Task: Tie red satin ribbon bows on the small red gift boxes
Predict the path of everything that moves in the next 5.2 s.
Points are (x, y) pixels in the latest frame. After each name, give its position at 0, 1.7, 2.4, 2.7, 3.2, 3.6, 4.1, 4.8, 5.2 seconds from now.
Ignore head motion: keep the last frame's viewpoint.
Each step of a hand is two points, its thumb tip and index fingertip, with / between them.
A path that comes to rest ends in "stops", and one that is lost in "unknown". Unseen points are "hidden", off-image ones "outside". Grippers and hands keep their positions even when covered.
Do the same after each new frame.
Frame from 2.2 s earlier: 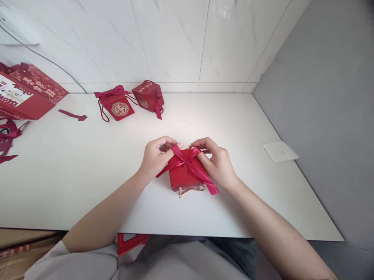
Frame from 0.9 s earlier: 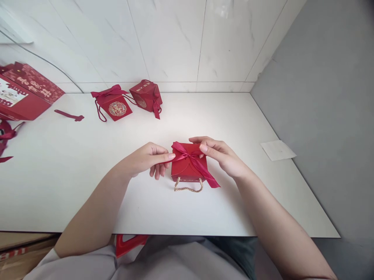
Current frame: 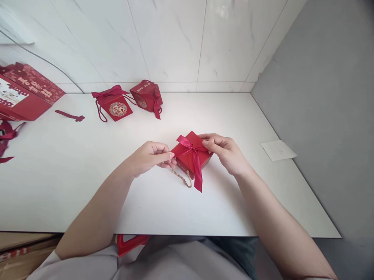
small red gift box with satin bow and gold rope handles: (192, 155) (181, 144) (183, 145) (183, 140) (183, 132) (180, 132) (182, 128) (184, 123) (181, 123)
left hand: (176, 154)/(173, 164) (180, 153)/(168, 126) (177, 162)/(172, 126) unknown
right hand: (205, 141)/(213, 154) (203, 141)/(196, 138) (192, 159)/(197, 127) unknown

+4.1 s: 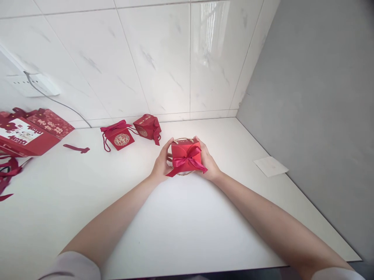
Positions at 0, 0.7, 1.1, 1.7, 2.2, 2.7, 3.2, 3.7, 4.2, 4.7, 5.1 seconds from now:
small red gift box with satin bow and gold rope handles: (181, 153) (183, 148) (181, 148) (180, 149) (182, 145) (183, 147) (183, 146) (181, 144) (171, 145) (177, 148) (178, 147)

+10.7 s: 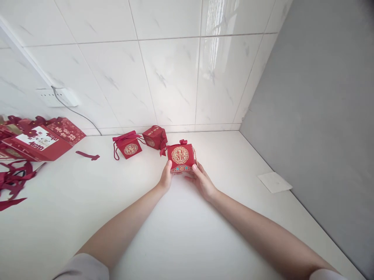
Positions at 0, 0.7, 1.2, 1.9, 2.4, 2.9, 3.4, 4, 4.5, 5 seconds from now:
small red gift box with satin bow and gold rope handles: (181, 157) (188, 158) (183, 156) (184, 160) (174, 155) (191, 166) (192, 166) (183, 160) (185, 160) (188, 173)
left hand: (171, 159)/(181, 157) (175, 158)/(176, 152) (172, 157)/(181, 156) (168, 157)/(191, 166) (164, 158)/(184, 162) (177, 161)/(184, 157) (178, 167)/(182, 153) (190, 176)/(169, 153) (190, 175)/(171, 154) (170, 167)/(174, 154)
right hand: (194, 164)/(192, 156) (202, 163)/(197, 154) (203, 164)/(207, 150) (198, 165)/(188, 162) (196, 165)/(192, 157) (197, 166)/(191, 158) (195, 167)/(195, 156) (196, 170)/(204, 151) (196, 171)/(199, 155) (212, 160)/(210, 159)

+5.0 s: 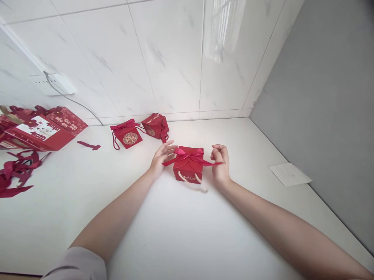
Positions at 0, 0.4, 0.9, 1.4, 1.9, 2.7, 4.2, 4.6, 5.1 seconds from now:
small red gift box with satin bow and gold rope handles: (189, 164) (189, 166) (181, 180) (181, 180) (181, 181) (181, 182) (181, 183) (179, 172) (184, 158)
left hand: (170, 157)/(173, 144) (176, 153)/(182, 146) (174, 176)/(174, 171) (175, 171)/(163, 175) (175, 171)/(165, 177) (173, 178)/(162, 181) (170, 172)/(171, 170) (165, 193)/(182, 173) (179, 159)/(182, 147)
right hand: (215, 150)/(213, 149) (208, 146)/(200, 152) (195, 161)/(194, 173) (192, 164)/(199, 177) (192, 166)/(201, 178) (200, 151)/(196, 153) (208, 202)/(206, 205) (213, 194)/(200, 184) (194, 170)/(190, 148)

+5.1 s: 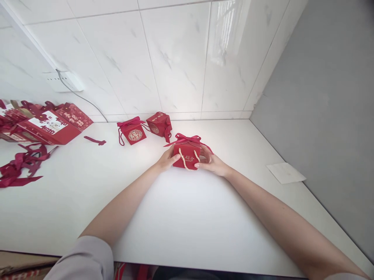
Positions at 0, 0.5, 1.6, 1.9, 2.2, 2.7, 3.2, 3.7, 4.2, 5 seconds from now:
right hand: (196, 165)/(193, 145) (201, 160)/(195, 144) stops

